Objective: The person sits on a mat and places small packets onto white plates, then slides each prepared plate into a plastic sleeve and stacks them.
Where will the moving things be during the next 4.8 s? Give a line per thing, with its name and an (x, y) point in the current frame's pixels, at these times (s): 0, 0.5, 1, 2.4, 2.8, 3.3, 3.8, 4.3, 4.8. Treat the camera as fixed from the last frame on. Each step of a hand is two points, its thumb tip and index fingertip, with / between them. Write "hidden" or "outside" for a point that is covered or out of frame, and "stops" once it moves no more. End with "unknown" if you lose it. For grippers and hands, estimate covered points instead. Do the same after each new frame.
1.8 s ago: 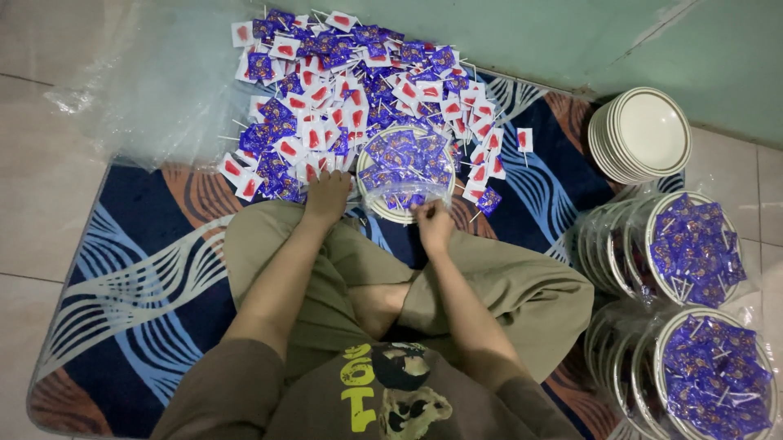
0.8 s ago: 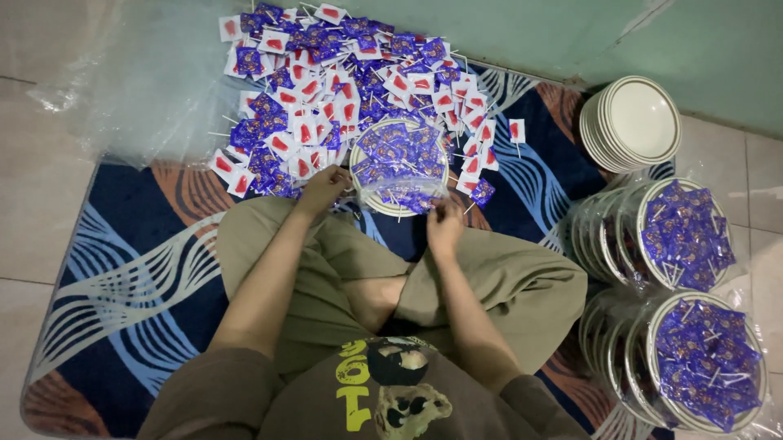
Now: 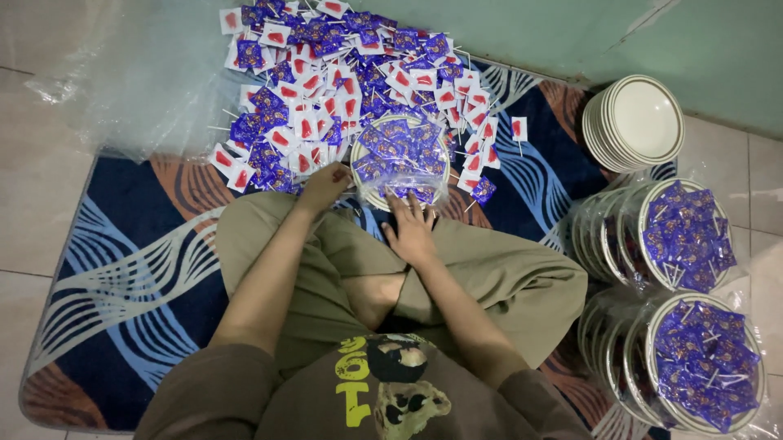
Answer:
purple lollipop packet: hidden hidden hidden hidden hidden (325, 165) (334, 164) (356, 193) (377, 204)
left hand: (351, 182)/(352, 176) (328, 188)/(330, 179) (325, 180)/(326, 179) (342, 189)/(342, 175) (336, 195)/(343, 181) (328, 174)/(325, 167) (336, 171)/(334, 164) (362, 195)/(357, 187) (360, 192)/(361, 188)
right hand: (384, 226)/(388, 196) (388, 223)/(384, 192) (406, 219)/(402, 209) (417, 219)/(416, 222) (418, 203)/(421, 190) (417, 202)/(419, 199) (413, 199)/(415, 196) (414, 199)/(412, 191) (398, 224)/(395, 230)

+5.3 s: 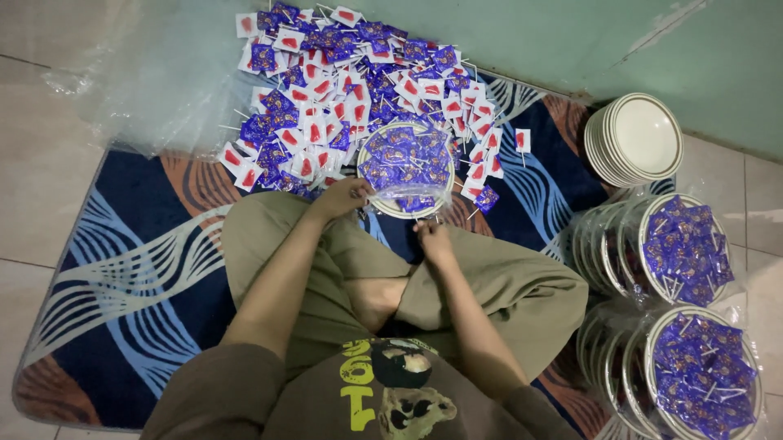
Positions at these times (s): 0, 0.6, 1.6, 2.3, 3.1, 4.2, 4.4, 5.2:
purple lollipop packet: hidden hidden (332, 162) (370, 221) (412, 194) hidden hidden hidden
left hand: (368, 204)/(373, 195) (343, 184)/(342, 183) (345, 178)/(347, 175) (375, 218)/(379, 206) (368, 208)/(364, 199) (359, 197)/(357, 189) (363, 191)/(363, 187) (370, 201)/(364, 193)
right hand: (420, 223)/(414, 231) (415, 212)/(410, 222) (415, 212)/(411, 221) (411, 215)/(398, 220) (416, 204)/(412, 199) (441, 217)/(445, 200) (453, 207)/(450, 194) (448, 215)/(457, 206)

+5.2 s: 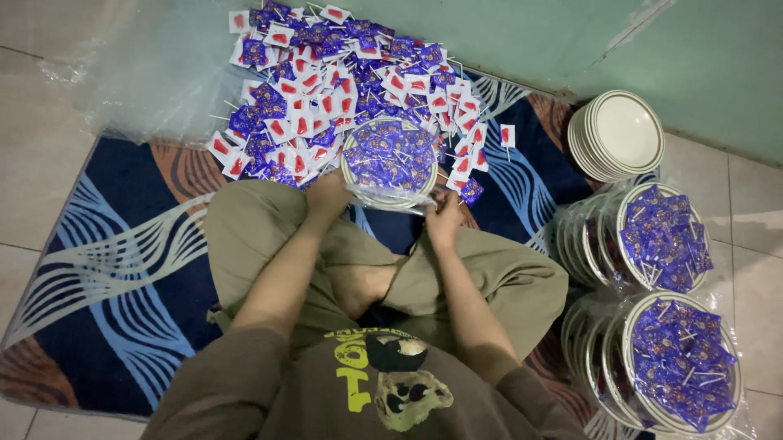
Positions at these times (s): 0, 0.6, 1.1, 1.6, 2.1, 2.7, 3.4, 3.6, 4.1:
plate of purple candy packets in a plastic sleeve: (389, 163) (388, 162) (390, 163) (389, 162) (393, 164) (358, 113) (326, 96) (338, 95) (325, 89)
left hand: (354, 188)/(348, 181) (345, 189)/(340, 187) (357, 188)/(357, 180) (346, 187)/(349, 175) (362, 163)/(356, 166) (308, 136)/(307, 134) (285, 130)/(281, 131) (296, 129)/(294, 130) (288, 132)/(284, 133)
right hand: (432, 205)/(440, 196) (434, 204)/(437, 200) (426, 199)/(433, 199) (438, 205)/(444, 204) (436, 196)/(441, 191) (436, 203)/(445, 199) (441, 187)/(454, 179) (398, 180)/(409, 176) (420, 192)/(428, 199)

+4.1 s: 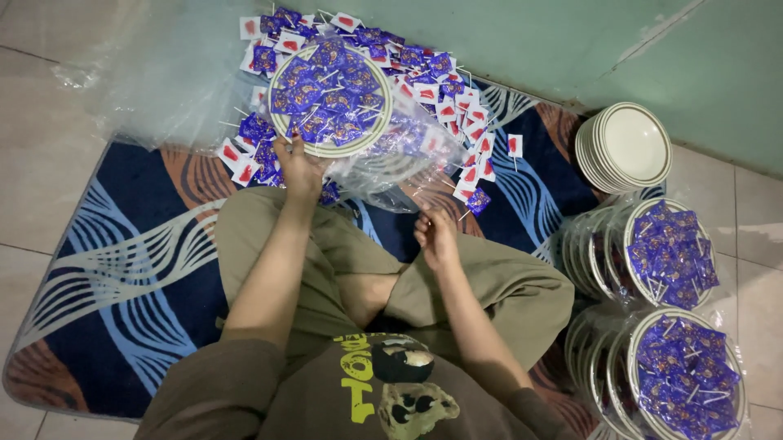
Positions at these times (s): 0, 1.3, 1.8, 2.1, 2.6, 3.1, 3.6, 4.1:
plate of purple candy packets in a plastic sleeve: (330, 99) (346, 119) (385, 153) (395, 169) (405, 167) (349, 152) (135, 187) (37, 264)
left hand: (292, 140)/(288, 141) (302, 144)/(299, 145) (328, 143)/(328, 146) (344, 157)/(344, 158) (346, 161)/(343, 165) (282, 141)/(324, 146) (99, 200)/(108, 190) (64, 306)/(59, 303)
right hand: (423, 206)/(431, 213) (428, 182)/(428, 166) (415, 190)/(413, 185) (453, 157)/(434, 156) (463, 162)/(459, 158) (425, 149)/(420, 146) (259, 143)/(260, 135) (140, 218)/(145, 198)

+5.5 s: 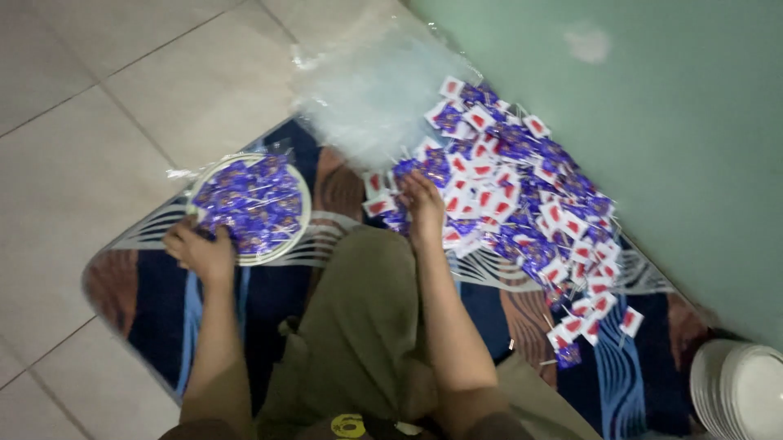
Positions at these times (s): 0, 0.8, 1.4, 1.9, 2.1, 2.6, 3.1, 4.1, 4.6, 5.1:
plate of purple candy packets in a plastic sleeve: (250, 208) (270, 161) stops
empty white plate with striped rim: (759, 397) (759, 397) (715, 321) (723, 370) (732, 371) (585, 260) (498, 259) (508, 250) stops
stack of empty white plates: (741, 394) (741, 394) (741, 394) (741, 394) (741, 394) (741, 394) (741, 394) (733, 348) (736, 354) (714, 338)
left hand: (222, 229)/(191, 221) (604, 245)/(618, 234) (698, 323)/(722, 315) (719, 368)/(731, 359) (735, 366)/(736, 346) (589, 231)/(573, 205) (478, 217)/(475, 209) (754, 334)/(732, 304) (755, 318)/(719, 318) (711, 294)/(676, 300)
right hand: (411, 183)/(413, 171) (690, 347)/(713, 350) (716, 344)/(750, 358) (727, 381)/(721, 386) (722, 382)/(723, 387) (594, 305)/(598, 301) (536, 307)/(553, 281) outside/(743, 385) (768, 374)/(740, 393) (747, 358)/(720, 381)

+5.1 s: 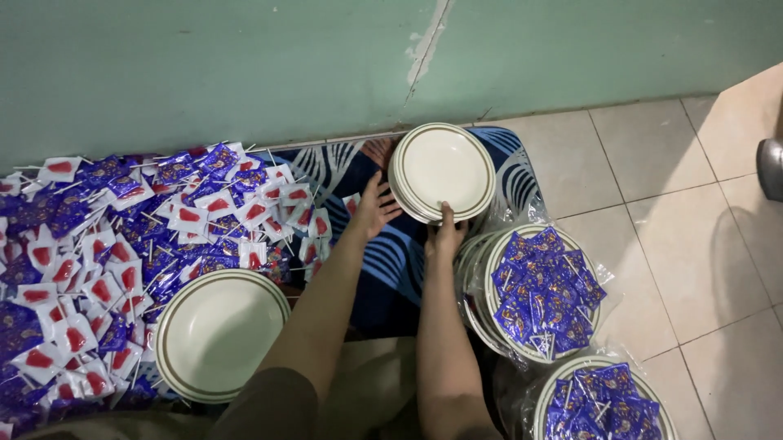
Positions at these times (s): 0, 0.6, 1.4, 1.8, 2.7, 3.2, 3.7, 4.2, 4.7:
empty white plate with striped rim: (224, 335) (224, 335) (224, 335) (210, 337) (250, 322) (235, 340) stops
stack of empty white plates: (442, 174) (402, 198) (409, 200) stops
empty clear plastic sleeve: hidden hidden hidden outside outside (36, 340) (162, 363) (230, 309) (196, 294)
left hand: (380, 169)/(388, 184) (338, 201)/(349, 210) (48, 302)/(54, 292) outside outside (174, 366)/(179, 356) (223, 386)/(237, 362) (178, 372)/(169, 349) (165, 376)/(163, 359)
right hand: (444, 190)/(466, 208) (442, 238)/(428, 236) (291, 288)/(299, 280) (230, 350)/(234, 322) (272, 334)/(288, 313) (249, 401)/(232, 389) (239, 409)/(241, 375) (295, 359)/(301, 333) (293, 344)/(291, 317)

